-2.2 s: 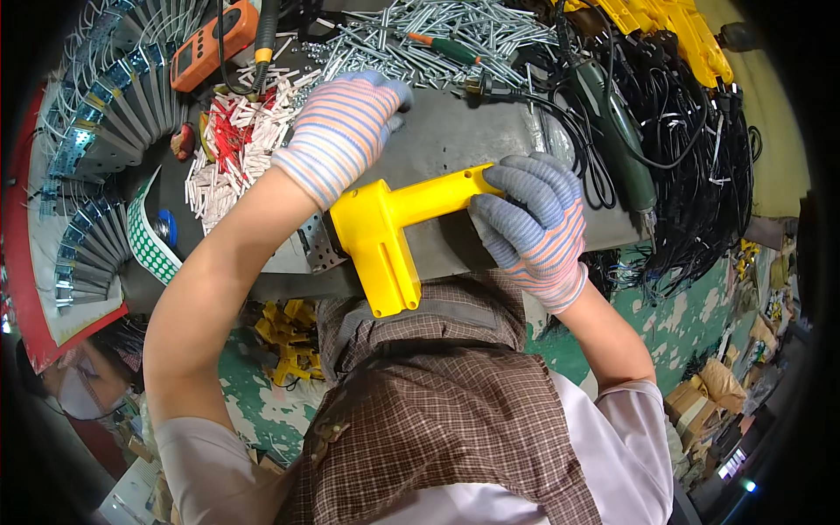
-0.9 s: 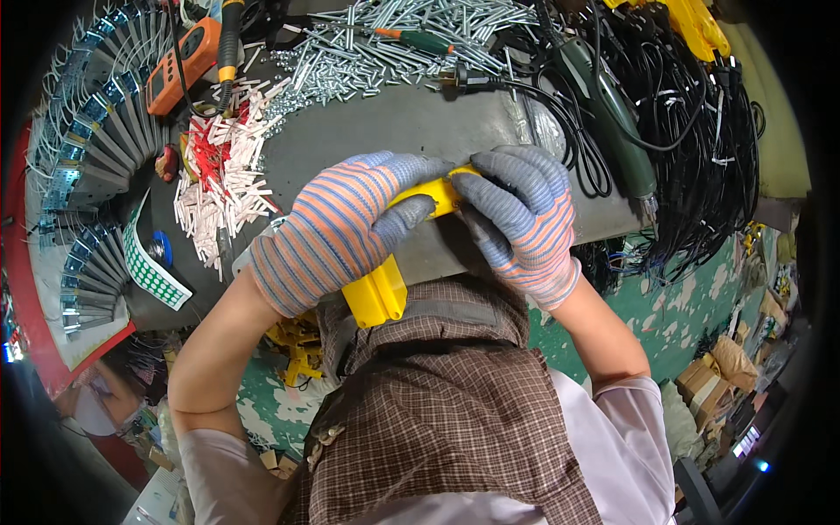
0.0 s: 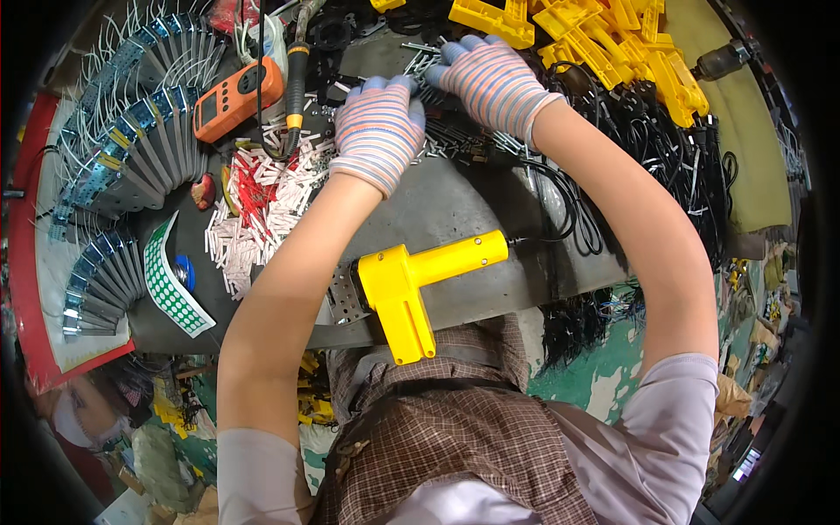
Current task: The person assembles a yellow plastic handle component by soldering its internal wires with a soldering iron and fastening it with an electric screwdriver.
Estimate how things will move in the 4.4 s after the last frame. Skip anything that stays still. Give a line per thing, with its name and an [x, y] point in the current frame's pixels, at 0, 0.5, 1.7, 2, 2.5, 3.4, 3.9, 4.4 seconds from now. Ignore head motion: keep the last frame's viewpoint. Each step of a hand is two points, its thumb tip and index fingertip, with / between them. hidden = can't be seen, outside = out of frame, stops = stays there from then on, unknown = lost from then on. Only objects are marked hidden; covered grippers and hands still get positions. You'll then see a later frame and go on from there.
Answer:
yellow-handled tool with metal plate and cord: [394, 282] [394, 282] [400, 295] [397, 306] [393, 313] [423, 275] [403, 280] [413, 287]
dark green electric screwdriver: [606, 192] [606, 192] [606, 192] [606, 192] [606, 192] [603, 179] [634, 242] [528, 250]
left hand: [416, 101]/[408, 88] [455, 98]/[451, 85] [444, 246]/[460, 233] [450, 255]/[456, 240] [450, 255]/[433, 247] [455, 285]/[456, 237] [462, 279]/[456, 232] [466, 280]/[457, 236]
right hand: [471, 87]/[447, 74] [574, 130]/[569, 120] [450, 311]/[440, 292] [459, 283]/[460, 269] [456, 295]/[457, 287] [605, 207]/[622, 171] [639, 211]/[619, 122] [552, 258]/[518, 163]

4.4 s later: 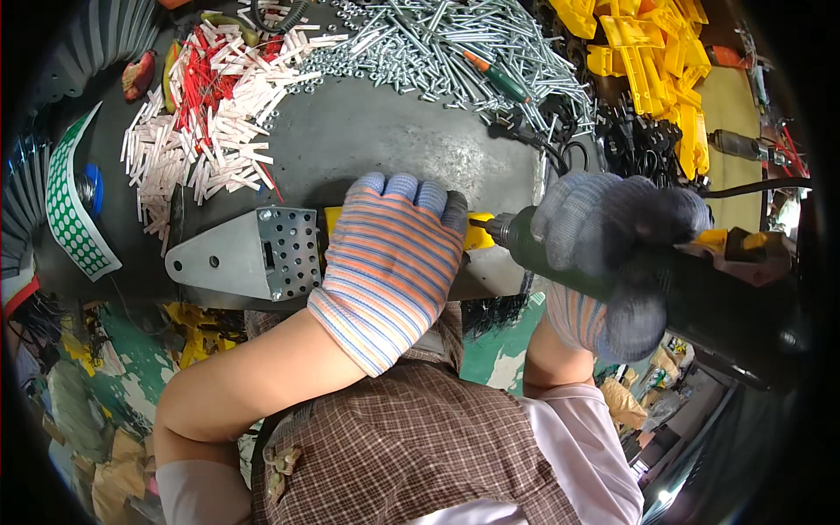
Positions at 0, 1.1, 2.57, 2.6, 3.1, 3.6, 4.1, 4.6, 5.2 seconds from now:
yellow-handled tool with metal plate and cord: [367, 243] [369, 235] [392, 179] [396, 178] [398, 183] [404, 188] [404, 182] [400, 197] [393, 231]
dark green electric screwdriver: [650, 289] [618, 371] [607, 451] [604, 461] [520, 475] outside [417, 509] [540, 504] [583, 244]
left hand: [444, 252]/[445, 198] [445, 245]/[456, 192] [394, 280]/[403, 243] [393, 277]/[403, 236] [360, 211]/[358, 130] [365, 214]/[359, 137] [368, 214]/[359, 130] [363, 227]/[353, 146] [363, 276]/[343, 187]
right hand: [619, 282]/[630, 170] [594, 373]/[659, 255] [678, 463]/[649, 377] [668, 468]/[649, 385] [519, 425]/[533, 361] [466, 509]/[503, 433] [394, 438]/[435, 404] outside/[757, 425] [662, 242]/[643, 203]

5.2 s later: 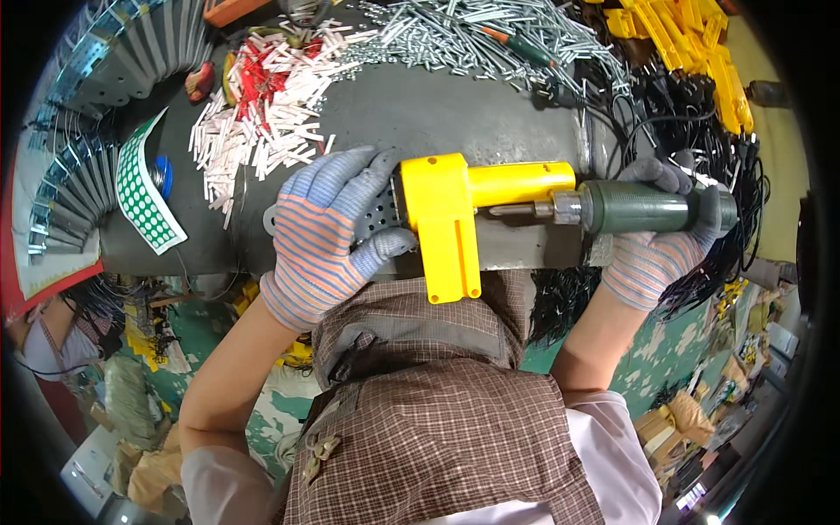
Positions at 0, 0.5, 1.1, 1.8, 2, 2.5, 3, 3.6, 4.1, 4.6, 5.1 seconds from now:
dark green electric screwdriver: [637, 207] [616, 196] [626, 171] [616, 180] [619, 180] [617, 176] [620, 178] [626, 187] [628, 188] [644, 222] [620, 227]
left hand: [412, 244]/[389, 159] [409, 248]/[383, 163] [407, 251]/[386, 165] [415, 247]/[403, 167] [349, 115]/[348, 90] [340, 79]/[338, 71] [385, 194]/[375, 181] [395, 209]/[391, 188] [391, 203]/[395, 177] [388, 230]/[385, 199] [398, 238]/[397, 213]
right hand: [717, 198]/[691, 158] [684, 172]/[663, 152] [700, 153]/[675, 119] [673, 148]/[648, 131] [676, 150]/[656, 137] [673, 145]/[650, 131] [678, 149]/[655, 134] [689, 166]/[673, 165] [692, 171]/[675, 161] [713, 211]/[689, 167] [686, 213]/[669, 199]

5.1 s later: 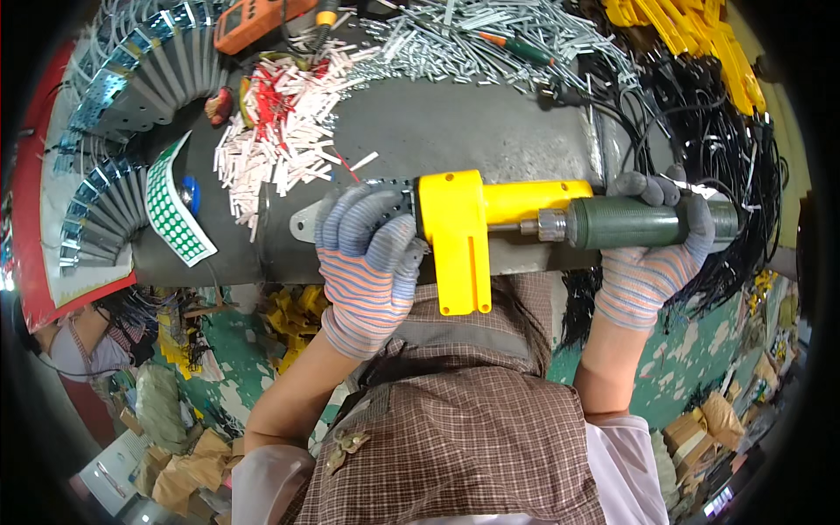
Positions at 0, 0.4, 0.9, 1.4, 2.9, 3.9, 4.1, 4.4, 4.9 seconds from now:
dark green electric screwdriver: [635, 222] [636, 218] [633, 216] [637, 216] [654, 220] [648, 213] stops
left hand: [416, 243]/[412, 219] [359, 101]/[356, 84] [361, 91]/[352, 78] [358, 112]/[356, 93] [420, 251]/[410, 236] [411, 243]/[408, 220] [408, 241]/[415, 223] [418, 241]/[399, 227] [420, 247]/[404, 237]
right hand: [701, 201]/[684, 188] [704, 200]/[686, 185] [699, 191]/[682, 175] [699, 191]/[683, 182] [714, 203]/[693, 183] [710, 191]/[690, 185] [710, 191]/[690, 186] [709, 188]/[688, 183] [706, 184]/[687, 183]

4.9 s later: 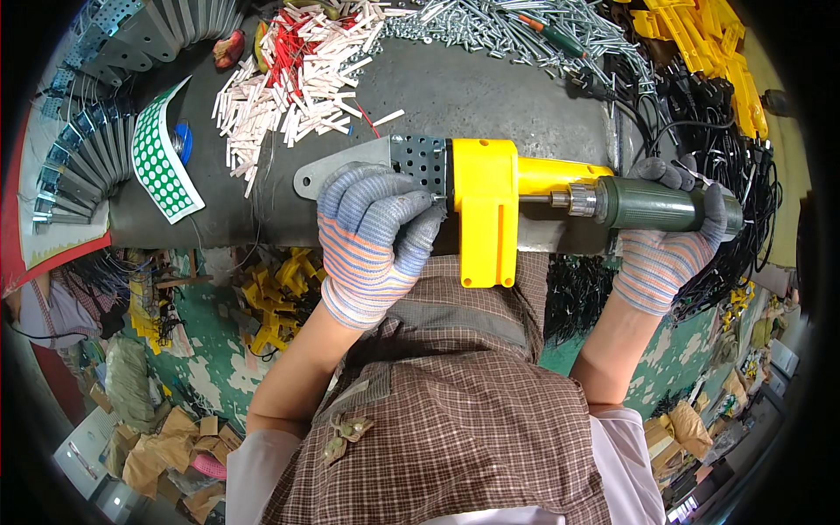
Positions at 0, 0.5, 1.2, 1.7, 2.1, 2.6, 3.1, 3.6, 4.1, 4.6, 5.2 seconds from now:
yellow-handled tool with metal plate and cord: [483, 181] [483, 181] [482, 180] [477, 181] [480, 177] [397, 219] [254, 222] [287, 184] [193, 198] stops
dark green electric screwdriver: [654, 206] [655, 210] [655, 210] [656, 211] [680, 209] [679, 161] [677, 180] stops
green and white sticker sheet: [159, 155] [159, 155] [159, 155] [159, 155] [159, 155] [159, 155] [159, 155] [159, 155] [159, 155] [200, 144] [151, 167]
left hand: [434, 217]/[422, 203] [431, 218]/[424, 198] [430, 215]/[427, 192] [430, 216]/[434, 192] [414, 205]/[401, 156] [357, 247]/[338, 167] [273, 244]/[258, 191] [344, 229]/[326, 198] [208, 240]/[198, 234] [165, 105]/[164, 116] [130, 231]/[122, 204]
right hand: [712, 189]/[694, 185] [717, 200]/[699, 179] [718, 202]/[699, 180] [719, 203]/[700, 180] [746, 186]/[721, 153] [675, 173]/[696, 144] [522, 66]/[511, 25] outside outside outside [134, 202]/[104, 159]

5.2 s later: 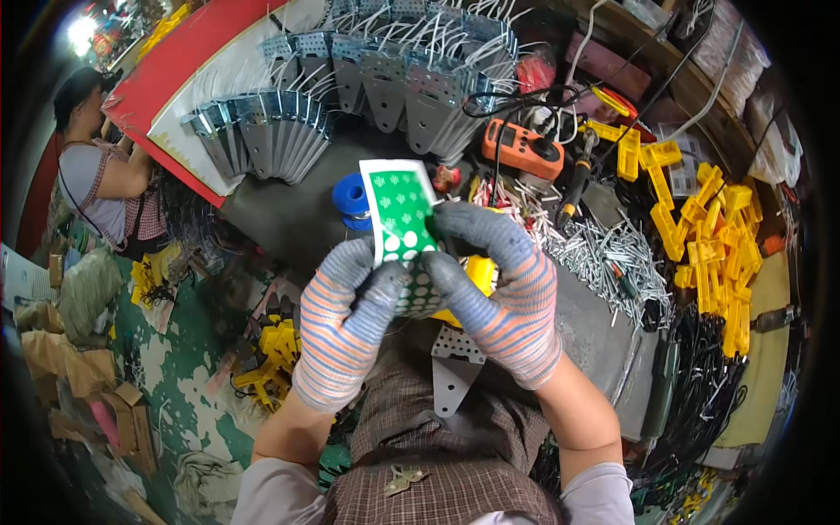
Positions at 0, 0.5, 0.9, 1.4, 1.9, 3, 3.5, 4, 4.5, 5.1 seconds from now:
yellow-handled tool with metal plate and cord: [470, 291] [470, 291] [470, 291] [455, 305] [457, 315] hidden [260, 345] hidden hidden hidden
green and white sticker sheet: [404, 234] [411, 262] [419, 259] [345, 204] stops
black plastic gasket ring: hidden hidden hidden hidden hidden hidden hidden [616, 354] [590, 369] [593, 358]
metal heating plate with white wires: hidden hidden hidden hidden hidden hidden hidden hidden [253, 134] [536, 372]
left hand: [393, 271]/[396, 248] [407, 290]/[409, 269] [405, 280]/[413, 260] [436, 339]/[427, 272] [432, 334]/[419, 280] unknown
right hand: [437, 268]/[448, 229] [437, 289]/[438, 266] [450, 268]/[449, 261] [474, 279]/[468, 260] [501, 302]/[475, 294] [634, 317]/[646, 312] [687, 313]/[690, 304] [631, 360]/[630, 351] [600, 378]/[603, 368] [598, 374]/[604, 368]

